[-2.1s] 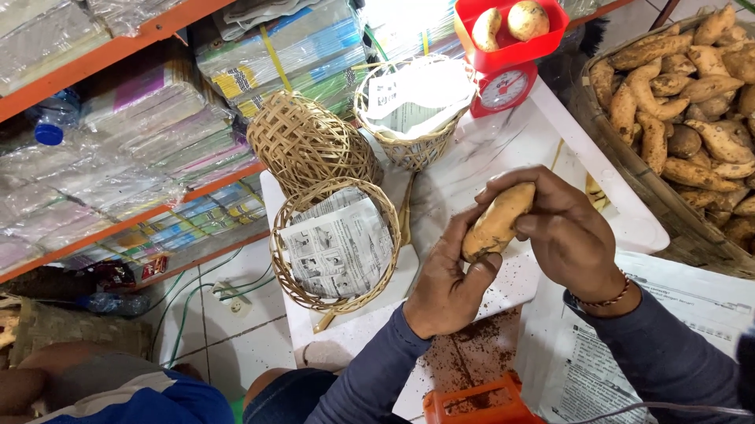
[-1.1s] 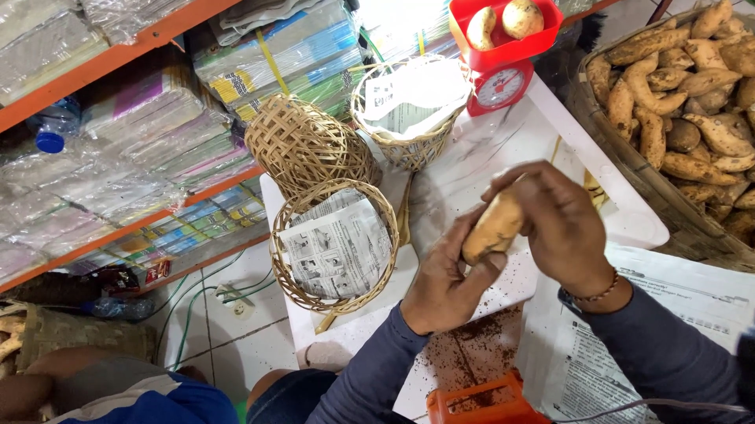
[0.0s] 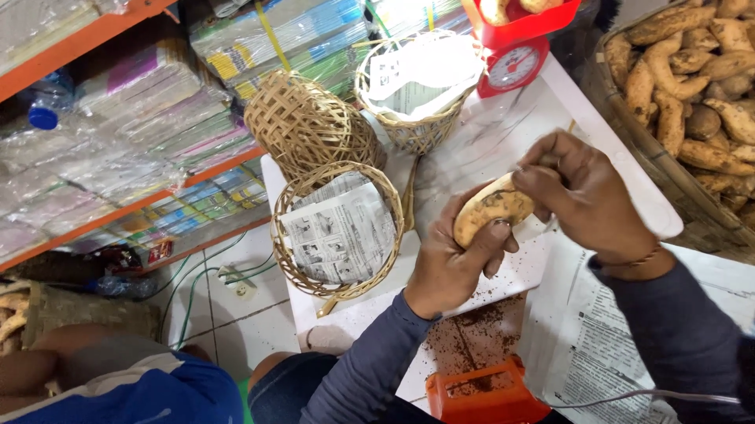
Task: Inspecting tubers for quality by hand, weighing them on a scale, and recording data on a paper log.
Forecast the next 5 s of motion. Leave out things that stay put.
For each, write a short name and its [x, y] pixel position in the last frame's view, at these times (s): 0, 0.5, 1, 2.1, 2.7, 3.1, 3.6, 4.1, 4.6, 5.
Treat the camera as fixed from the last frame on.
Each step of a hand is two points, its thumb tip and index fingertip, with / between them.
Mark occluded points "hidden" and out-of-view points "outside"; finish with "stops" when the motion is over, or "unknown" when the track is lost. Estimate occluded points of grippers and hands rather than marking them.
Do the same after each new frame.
curved sweet potato with dark scar: [493, 210] [488, 191] [460, 202] [491, 239] [493, 239] [503, 238] stops
left hand: [504, 227]/[500, 191] [458, 219]/[470, 168] [441, 197]/[462, 161] [481, 242]/[498, 251] [480, 250]/[499, 237] [498, 247]/[526, 223] [485, 251]/[514, 225] [497, 236]/[507, 253] [488, 237]/[492, 254] [510, 236]/[511, 249]
right hand: [519, 173]/[524, 171] [537, 175]/[512, 157] [483, 243]/[500, 214] [487, 216]/[456, 205] [486, 217]/[461, 203] [510, 205]/[481, 190] [507, 194]/[469, 182] [511, 186]/[471, 188] [509, 195]/[468, 198] [503, 214]/[470, 176]

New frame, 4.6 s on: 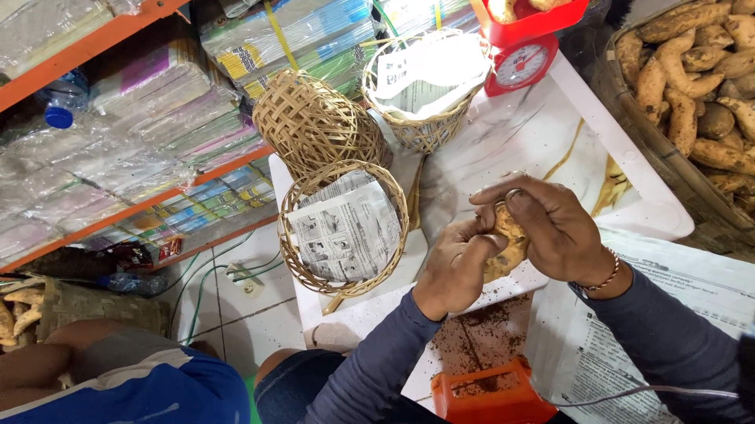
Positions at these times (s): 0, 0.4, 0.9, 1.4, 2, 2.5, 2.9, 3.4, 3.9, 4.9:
curved sweet potato with dark scar: [506, 239] [508, 233] [500, 225] [503, 232] [542, 143] outside outside outside outside outside
left hand: [491, 235]/[496, 252] [513, 234]/[515, 248] [512, 260]/[505, 254] [525, 249]/[505, 250] [491, 252]/[487, 232] [491, 313]/[491, 282] [480, 305]/[478, 273] [480, 311]/[475, 278] [476, 306]/[471, 274] [484, 297]/[469, 289]
right hand: [512, 193]/[471, 197] [506, 213]/[474, 175] [495, 213]/[469, 189] [503, 181]/[489, 189] [525, 182]/[522, 128] outside outside outside outside [704, 179]/[729, 154]

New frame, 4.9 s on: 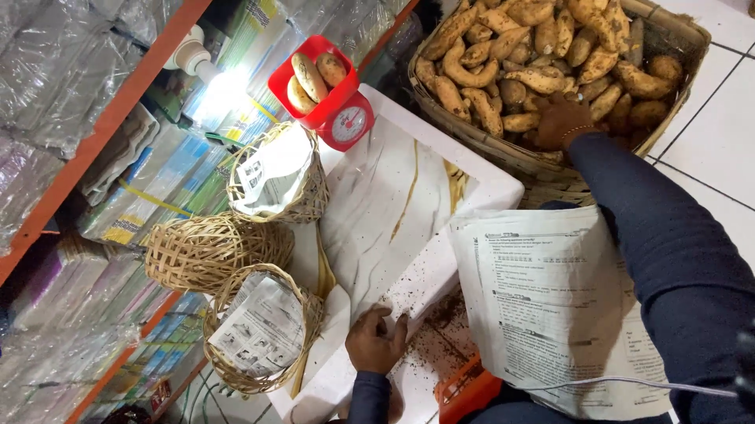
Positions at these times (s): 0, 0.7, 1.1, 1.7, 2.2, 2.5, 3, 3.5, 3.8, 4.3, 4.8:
long tapered sweet potato: [523, 121] [541, 99] [513, 148] [415, 272] [420, 289] [406, 304] [394, 302] [387, 303] [400, 313] [389, 326] [389, 334]
left hand: [404, 315]/[391, 315] [402, 313]/[390, 315] [413, 301]/[408, 285] [408, 316]/[412, 275] [406, 309]/[438, 335] [406, 317]/[433, 326] [398, 316]/[426, 317] [388, 328]/[424, 328] [390, 316]/[433, 335] [378, 316]/[424, 304] [361, 315]/[425, 328]
right hand: [527, 136]/[535, 108] [534, 113]/[553, 91] [513, 166]/[498, 154] [394, 299]/[412, 236] [395, 294]/[411, 258] [410, 249]/[390, 261] [398, 274]/[383, 247] [386, 287]/[370, 253] [414, 247]/[380, 267] [384, 286]/[382, 294] [380, 257]/[377, 292]

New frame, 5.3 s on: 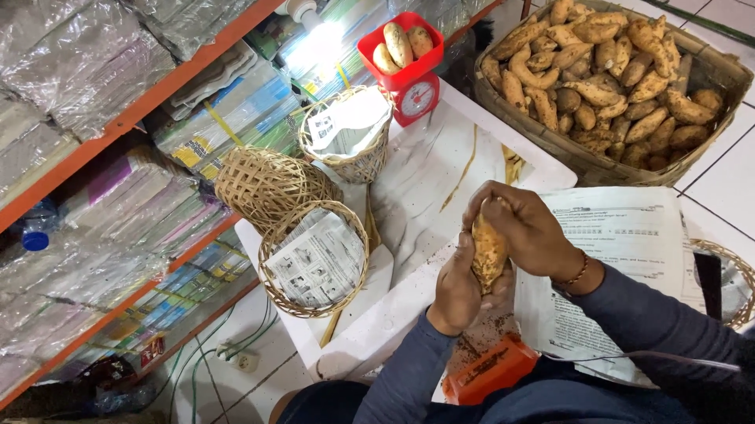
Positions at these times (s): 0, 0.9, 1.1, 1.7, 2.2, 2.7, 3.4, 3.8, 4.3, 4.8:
long tapered sweet potato: [488, 249] [493, 241] [488, 240] [491, 234] [494, 241] [498, 216] [478, 192] [412, 46] [367, 43] [367, 43]
left hand: [461, 239]/[508, 254] [466, 230]/[511, 255] [467, 231]/[508, 253] [485, 237]/[505, 242] [495, 256]/[505, 265] [493, 233]/[495, 273] [480, 238]/[471, 281] [481, 299]/[467, 285] [477, 295]/[463, 283] [475, 294]/[462, 282]
right hand: [484, 200]/[463, 218] [514, 187]/[470, 210] [496, 216]/[458, 191] [505, 177]/[470, 205] [483, 172]/[470, 214] [487, 204]/[480, 181] [471, 192]/[471, 164] [398, 56]/[417, 25] [360, 59]/[373, 32] [359, 44]/[376, 40]

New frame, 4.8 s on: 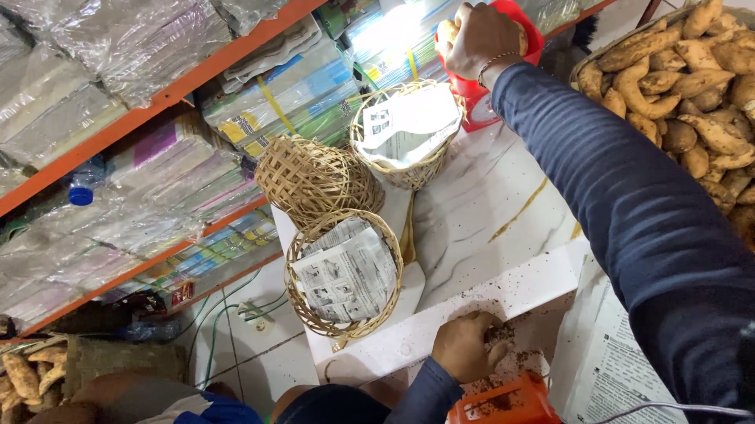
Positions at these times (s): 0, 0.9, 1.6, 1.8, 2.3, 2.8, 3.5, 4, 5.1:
long tapered sweet potato: [449, 37] [456, 55] stops
plump pear-shaped sweet potato: [679, 137] [679, 137] [679, 137] [679, 137] [679, 137] [679, 137] [677, 152] [699, 149] [551, 324]
left hand: [508, 346]/[497, 325] [517, 339]/[494, 342] [510, 333]/[495, 330] [514, 336]/[494, 333] [510, 336]/[494, 332] [509, 337]/[494, 335] [516, 336]/[496, 333] [512, 335]/[493, 332] [581, 357]/[549, 304]
right hand: [440, 36]/[461, 33] [615, 56]/[638, 47] outside [745, 179]/[752, 188] [680, 155]/[697, 130] [677, 142]/[676, 146] [674, 153]/[686, 163] [684, 172]/[718, 125] [576, 289]/[557, 292]

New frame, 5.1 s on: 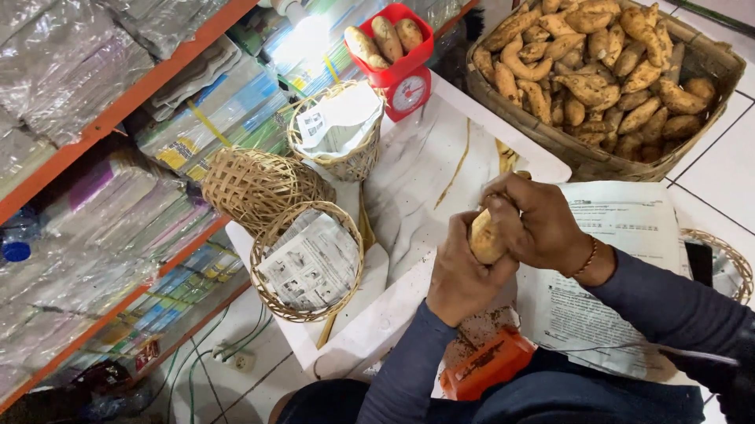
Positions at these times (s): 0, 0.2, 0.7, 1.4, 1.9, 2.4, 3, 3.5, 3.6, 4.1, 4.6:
plump pear-shaped sweet potato: [487, 234] [486, 231] [492, 235] [485, 227] [478, 224] [475, 237] [476, 240] [477, 241] [475, 241] [495, 220] [474, 224]
left hand: [517, 254]/[483, 222] [518, 255]/[483, 220] [490, 239]/[498, 221] [484, 244]/[489, 212] [466, 238]/[483, 214] [473, 250]/[487, 216] [472, 257]/[488, 214] [470, 255]/[482, 219] [470, 252]/[483, 214] [464, 228]/[474, 216] [470, 242]/[469, 199]
right hand: [494, 195]/[483, 203] [492, 210]/[472, 198] [494, 216]/[469, 214] [483, 183]/[459, 197] [468, 201]/[458, 192] [478, 201]/[456, 196] [474, 201]/[456, 197] [469, 203]/[456, 199] [469, 204]/[455, 200] [505, 171]/[487, 186] [489, 203]/[451, 178]

